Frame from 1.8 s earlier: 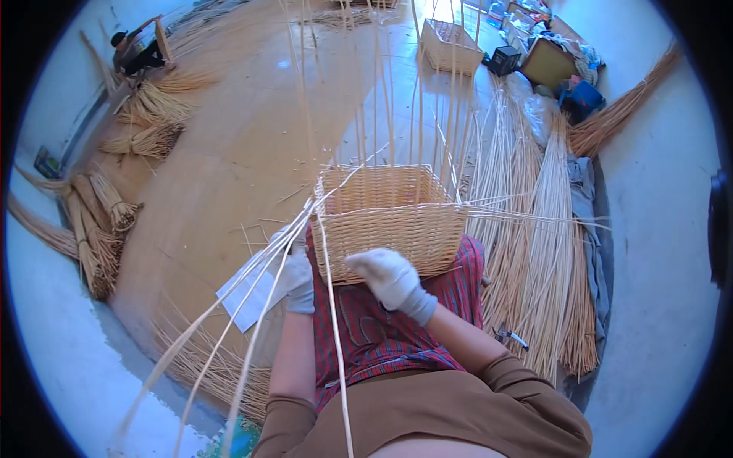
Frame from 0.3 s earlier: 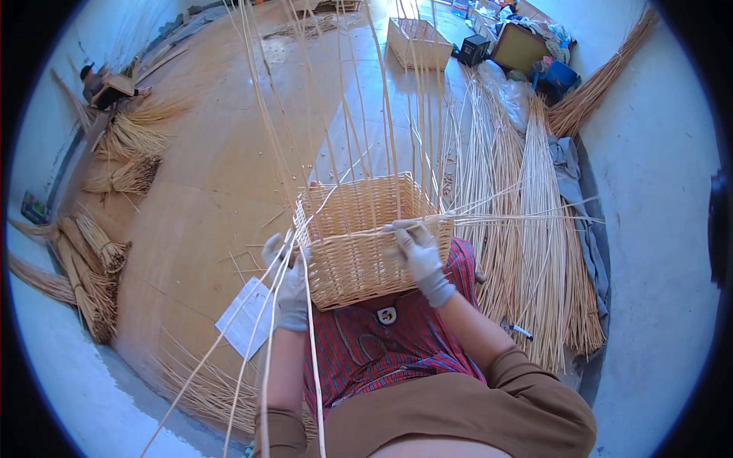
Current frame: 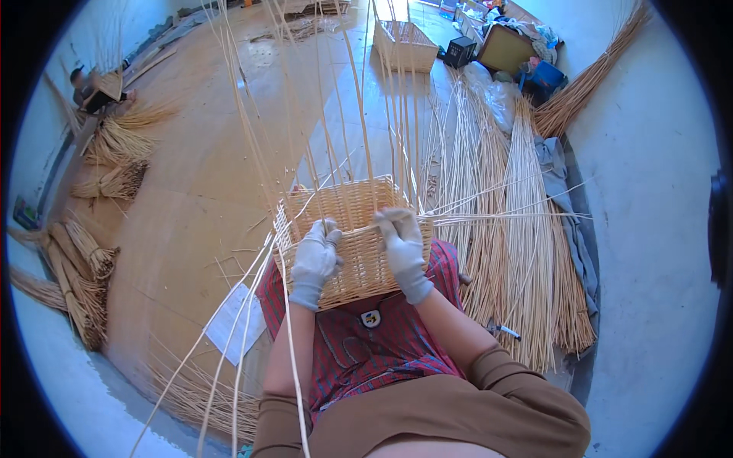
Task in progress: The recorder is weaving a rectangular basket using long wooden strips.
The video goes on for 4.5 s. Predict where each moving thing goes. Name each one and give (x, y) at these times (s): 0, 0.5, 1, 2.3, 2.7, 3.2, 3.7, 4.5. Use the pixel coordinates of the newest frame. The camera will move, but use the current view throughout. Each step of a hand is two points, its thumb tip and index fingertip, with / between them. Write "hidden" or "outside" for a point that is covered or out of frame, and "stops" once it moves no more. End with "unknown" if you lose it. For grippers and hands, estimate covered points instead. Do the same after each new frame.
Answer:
left hand: (332, 232)/(334, 232) (373, 244)/(367, 211) (389, 253)/(389, 223) (333, 247)/(334, 214) (348, 247)/(354, 218) (273, 249)/(253, 243) (281, 241)/(261, 224) (281, 226)/(274, 230)
right hand: (379, 219)/(381, 210) (421, 217)/(422, 203) (375, 265)/(374, 237) (381, 205)/(389, 181) (420, 215)/(428, 200) (257, 305)/(248, 286) (278, 300)/(273, 295) (301, 178)/(302, 151)

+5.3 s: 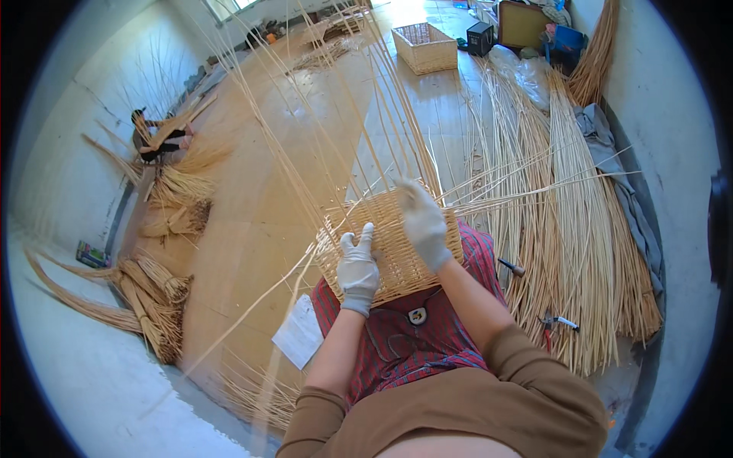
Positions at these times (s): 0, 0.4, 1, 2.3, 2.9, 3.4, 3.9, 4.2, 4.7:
rectangular wicker basket with upright stakes: (389, 246) (397, 244) (393, 245) (390, 245) (395, 244) (389, 244) (411, 237) (409, 243) (398, 240)
left hand: (371, 255)/(365, 226) (346, 273)/(325, 242) (320, 266)/(310, 261) (323, 258)/(310, 253) (353, 266)/(336, 236) (326, 258)/(309, 243) (353, 238)/(342, 225) (341, 205)/(347, 203) (340, 208)/(355, 211)
right hand: (395, 203)/(390, 182) (339, 263)/(337, 229) (343, 255)/(341, 233) (360, 235)/(354, 229) (331, 183)/(322, 163) (443, 224)/(455, 202) (436, 256)/(442, 227) (366, 235)/(361, 199) (367, 249)/(365, 205)

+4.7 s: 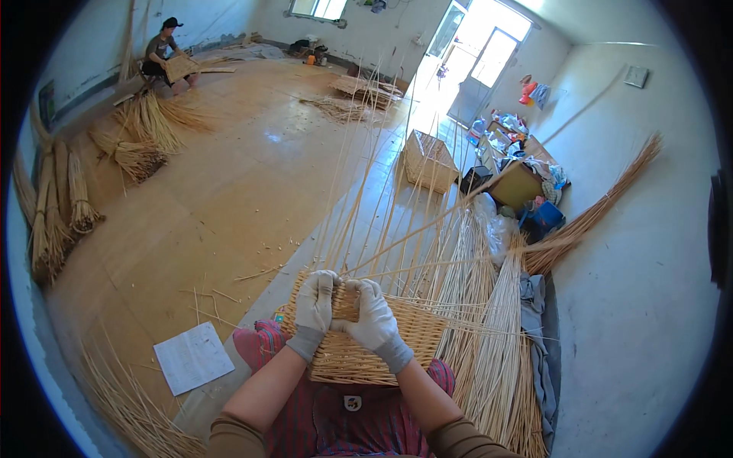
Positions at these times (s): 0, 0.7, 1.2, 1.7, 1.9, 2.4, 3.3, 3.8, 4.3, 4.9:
rectangular wicker basket with upright stakes: (369, 332) (361, 336) (356, 334) (361, 338) (364, 340) (365, 341) (354, 340) (357, 342) (354, 344) (350, 336)
small blue and white tape measure: (353, 402) (353, 402) (353, 402) (353, 402) (353, 402) (353, 402) (353, 402) (353, 402) (353, 402) (329, 407)
long wicker strip: hidden hidden hidden hidden hidden hidden (221, 184) (208, 187) (207, 195) (225, 222)
left hand: (327, 275)/(336, 284) (345, 293)/(336, 282) (354, 298)/(342, 278) (339, 282)/(340, 286) (340, 281)/(338, 288) (331, 279)/(322, 281) (302, 300)/(300, 284) (299, 316)/(305, 284) (291, 310)/(298, 285) (328, 379)/(322, 355)
right hand: (331, 326)/(350, 285) (379, 291)/(387, 275) (387, 272)/(384, 272) (400, 309)/(389, 303) (401, 304)/(392, 302) (374, 237)/(388, 210) (328, 409)/(324, 397) (309, 304)/(332, 275) (312, 309)/(324, 295) (323, 414)/(324, 394)

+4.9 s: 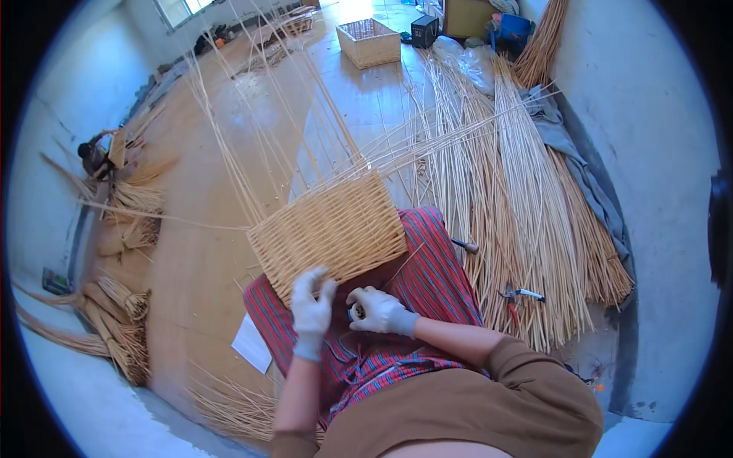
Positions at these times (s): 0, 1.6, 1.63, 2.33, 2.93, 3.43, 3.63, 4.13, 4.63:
small blue and white tape measure: (357, 311) (381, 264) (380, 263) (394, 300) (357, 318) (363, 312) (364, 312) (358, 330) hidden
red-handled pruning shears: (515, 298) (508, 311) (507, 311) (517, 300) (475, 306) (509, 257) (509, 249) (413, 250) (304, 245)
long wicker strip: (172, 219) (163, 213) (163, 213) (163, 213) (163, 213) (163, 213) (163, 213) (163, 213) (202, 304)
left hand: (335, 285)/(319, 265) (363, 239)/(374, 242) (363, 237)/(373, 240) (384, 274)/(388, 270) (343, 293)/(353, 295) (350, 288)/(359, 287) (349, 289)/(358, 287) (353, 303)/(366, 307) (238, 267)/(241, 264)
right hand: (360, 320)/(353, 301) (520, 306)/(524, 303) (520, 307)/(524, 305) (529, 294)/(524, 295) (467, 296)/(470, 282) (493, 266)/(494, 256) (484, 266)/(490, 250) (411, 276)/(419, 227) (327, 254)/(313, 221)

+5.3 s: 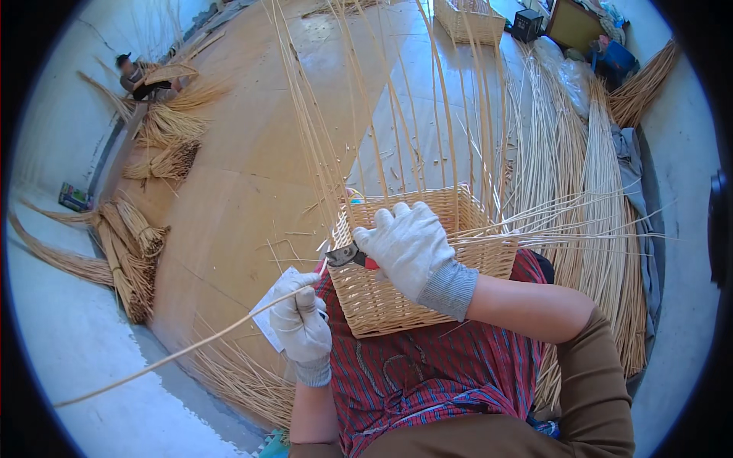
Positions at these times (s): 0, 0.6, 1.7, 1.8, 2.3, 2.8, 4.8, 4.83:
red-handled pruning shears: (353, 255) (395, 227) (439, 210) (452, 204) (474, 198) (466, 206) (527, 204) (527, 204)
bunch of wicker strip ends: hidden (501, 228) (546, 231) (545, 227) (562, 229) (552, 225) (571, 225) (571, 225)
left hand: (304, 286)/(314, 280) (458, 264)/(441, 224) (496, 243)/(491, 224) (502, 245)/(496, 224) (536, 257)/(534, 250) (506, 217)/(503, 215) (537, 239)/(530, 219) (537, 239)/(529, 219)
right hand: (376, 263)/(367, 234) (411, 201)/(403, 195) (453, 182)/(451, 179) (461, 175)/(459, 172) (486, 172)/(482, 168) (474, 175)/(473, 176) (552, 189)/(552, 182) (552, 189)/(552, 182)

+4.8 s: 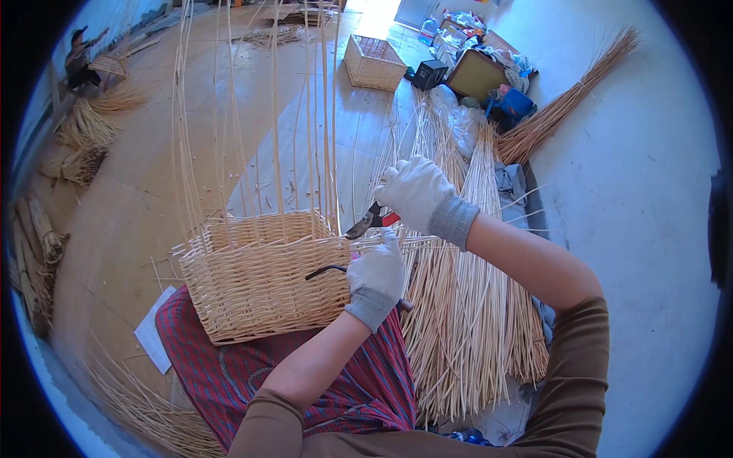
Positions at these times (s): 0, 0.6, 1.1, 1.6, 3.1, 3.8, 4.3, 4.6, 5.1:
small blue and white tape measure: hidden hidden (146, 403) outside (310, 291) (375, 229) (401, 251) (347, 402) (371, 405)
red-handled pruning shears: (372, 220) (423, 247) (446, 328) hidden hidden hidden hidden (450, 356) (450, 356)
bunch of wicker strip ends: (424, 240) (408, 224) (90, 314) (143, 428) hidden hidden hidden hidden hidden
left hand: (387, 254)/(380, 237) (363, 247)/(360, 245) (123, 346)/(134, 364) (162, 441)/(170, 446) (204, 302)/(211, 309) (172, 251)/(170, 264) (206, 256)/(195, 243) (340, 241)/(325, 215) (110, 252)/(150, 243)
right hand: (397, 205)/(398, 199) (440, 255)/(440, 234) (436, 326)/(448, 317) outside (302, 304)/(304, 278) (363, 230)/(368, 227) (376, 260)/(381, 259) (335, 399)/(336, 391) (361, 261)/(367, 230)

